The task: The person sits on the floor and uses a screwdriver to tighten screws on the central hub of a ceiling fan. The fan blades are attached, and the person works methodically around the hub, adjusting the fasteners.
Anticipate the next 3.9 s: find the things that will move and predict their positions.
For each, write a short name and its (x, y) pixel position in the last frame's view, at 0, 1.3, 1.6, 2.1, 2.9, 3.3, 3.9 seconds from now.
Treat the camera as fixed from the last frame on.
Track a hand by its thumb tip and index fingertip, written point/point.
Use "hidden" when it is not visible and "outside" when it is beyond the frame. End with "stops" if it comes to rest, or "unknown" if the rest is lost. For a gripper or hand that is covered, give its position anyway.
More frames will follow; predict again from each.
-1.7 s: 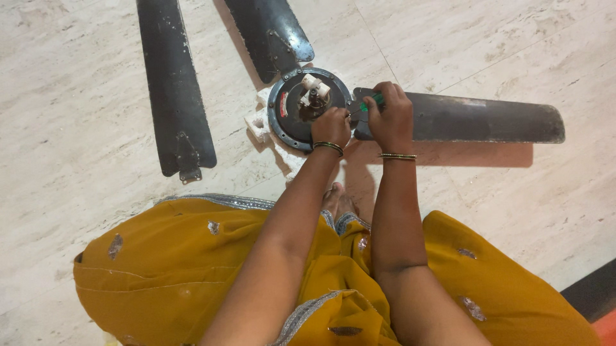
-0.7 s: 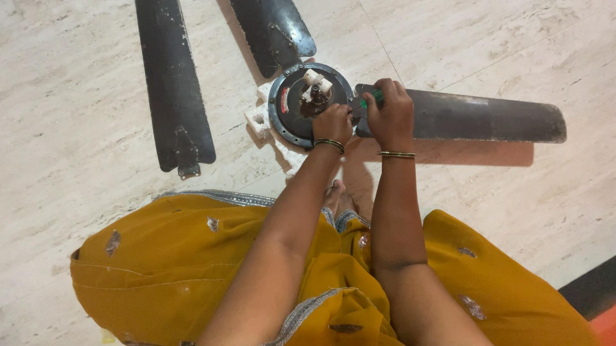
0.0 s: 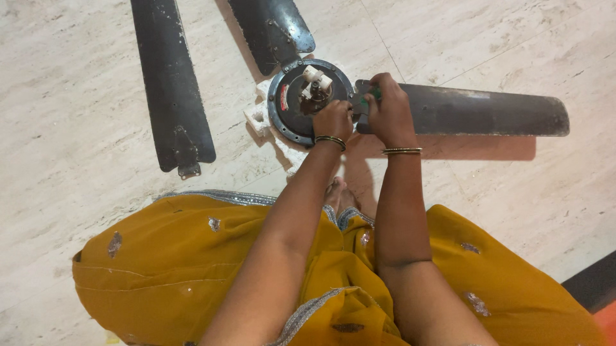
green-handled screwdriver: (369, 97) (367, 97) (365, 98) (361, 93) (361, 94) (360, 94) (353, 97)
left hand: (350, 111)/(350, 109) (351, 111)/(350, 110) (351, 111)/(350, 110) (351, 110)/(349, 109) (349, 111)/(350, 108) (347, 114)/(347, 103) (349, 102)/(356, 87)
right hand: (368, 94)/(373, 83) (367, 95)/(370, 82) (364, 96)/(367, 82) (357, 93)/(363, 79) (359, 89)/(362, 76) (354, 86)/(364, 76) (358, 83)/(364, 74)

